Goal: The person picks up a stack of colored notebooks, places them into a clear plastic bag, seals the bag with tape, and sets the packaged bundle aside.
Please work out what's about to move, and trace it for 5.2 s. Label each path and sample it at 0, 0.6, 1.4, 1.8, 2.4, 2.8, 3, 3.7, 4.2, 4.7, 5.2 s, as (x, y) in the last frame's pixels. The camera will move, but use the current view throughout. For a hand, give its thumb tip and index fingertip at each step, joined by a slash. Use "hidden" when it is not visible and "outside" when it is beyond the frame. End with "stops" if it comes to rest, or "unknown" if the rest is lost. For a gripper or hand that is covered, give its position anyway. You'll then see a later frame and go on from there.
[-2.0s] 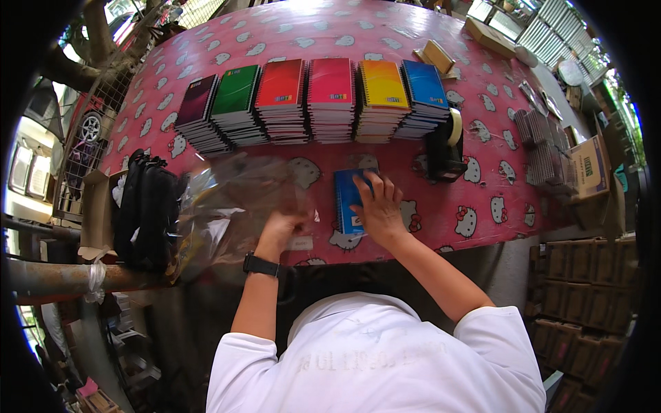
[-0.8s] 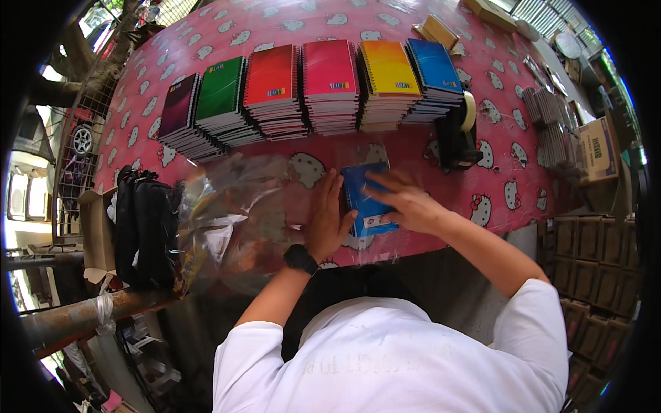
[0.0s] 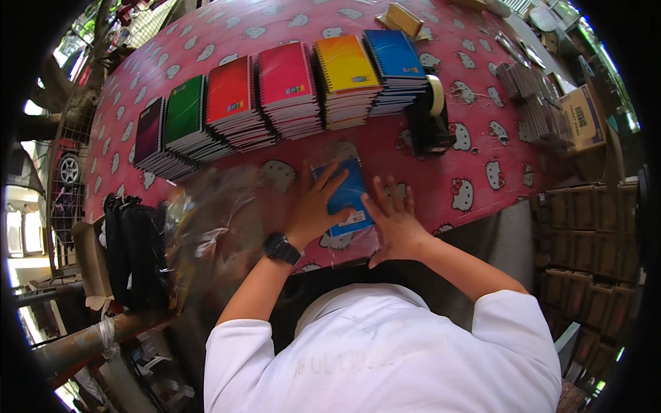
small stack of spiral notebooks with blue top cover: (344, 196) (347, 197) (347, 198) (348, 197) (366, 210) (353, 212) (352, 210) (349, 209) (356, 206) stops
clear plastic wrapper: (344, 202) (346, 203) (350, 201) (350, 200) (364, 216) (355, 218) (351, 216) (349, 210) (353, 206) stops
piece of clear tape: hidden hidden hidden hidden hidden hidden hidden hidden (450, 125) (398, 155) hidden
left hand: (350, 215)/(345, 172) (352, 214)/(348, 172) (352, 209)/(351, 170) (350, 198)/(332, 158) (342, 235)/(319, 193) (333, 246)/(347, 214) (326, 244)/(338, 208) (329, 242)/(355, 207) (328, 242)/(359, 207) (334, 247)/(364, 210) (337, 239)/(351, 206)
right hand: (375, 248)/(368, 182) (448, 152)/(457, 145) (376, 184)/(386, 179) (361, 185)/(363, 183) (378, 222)/(381, 182) (401, 226)/(374, 216) (399, 228)/(365, 217) (388, 231)/(354, 223) (446, 120)/(451, 123) (408, 161)/(405, 165) (404, 198)/(401, 185)

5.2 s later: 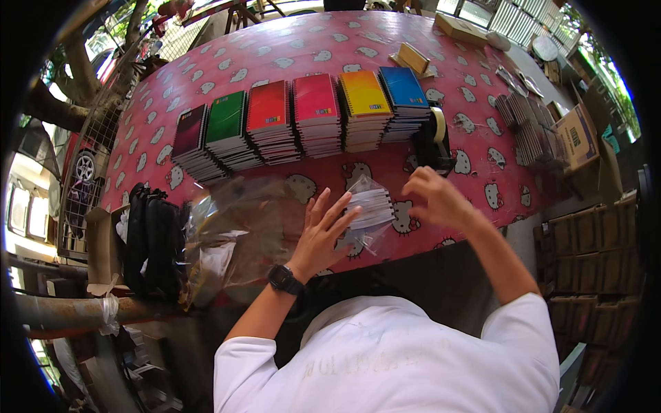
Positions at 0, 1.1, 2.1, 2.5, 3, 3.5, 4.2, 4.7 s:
clear plastic wrapper: (367, 214) (358, 212) (367, 211) (370, 215) (371, 198) (375, 199) (370, 208) (369, 207)
left hand: (349, 244)/(362, 211) (353, 229)/(362, 214) (357, 231)/(361, 226) (365, 234)/(373, 210) (372, 246)/(345, 191) (357, 177)/(353, 158) (337, 244)/(349, 218) (352, 248)/(378, 217)
right hand: (408, 207)/(406, 195) (418, 187)/(420, 177) (372, 218)/(371, 232) (375, 225)/(376, 234) (389, 234)/(387, 191) (401, 186)/(398, 174) (423, 222)/(398, 217) (400, 234)/(380, 222)

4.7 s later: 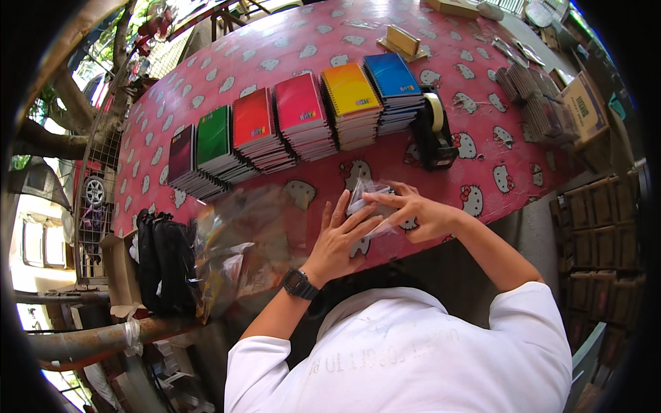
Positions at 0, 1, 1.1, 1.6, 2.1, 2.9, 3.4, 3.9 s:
piece of clear tape: hidden (389, 172) (367, 191) hidden hidden hidden hidden hidden
left hand: (357, 252)/(379, 219) (363, 256)/(386, 217) (364, 257)/(387, 218) (377, 243)/(343, 197) (370, 229)/(370, 209) (376, 250)/(375, 219) stops
right hand: (404, 234)/(382, 224) (397, 177)/(398, 187) (377, 193)/(381, 197) (395, 233)/(392, 222) (382, 241)/(379, 201) (389, 185)/(392, 185) (444, 165)/(443, 165) (366, 212)/(385, 195)

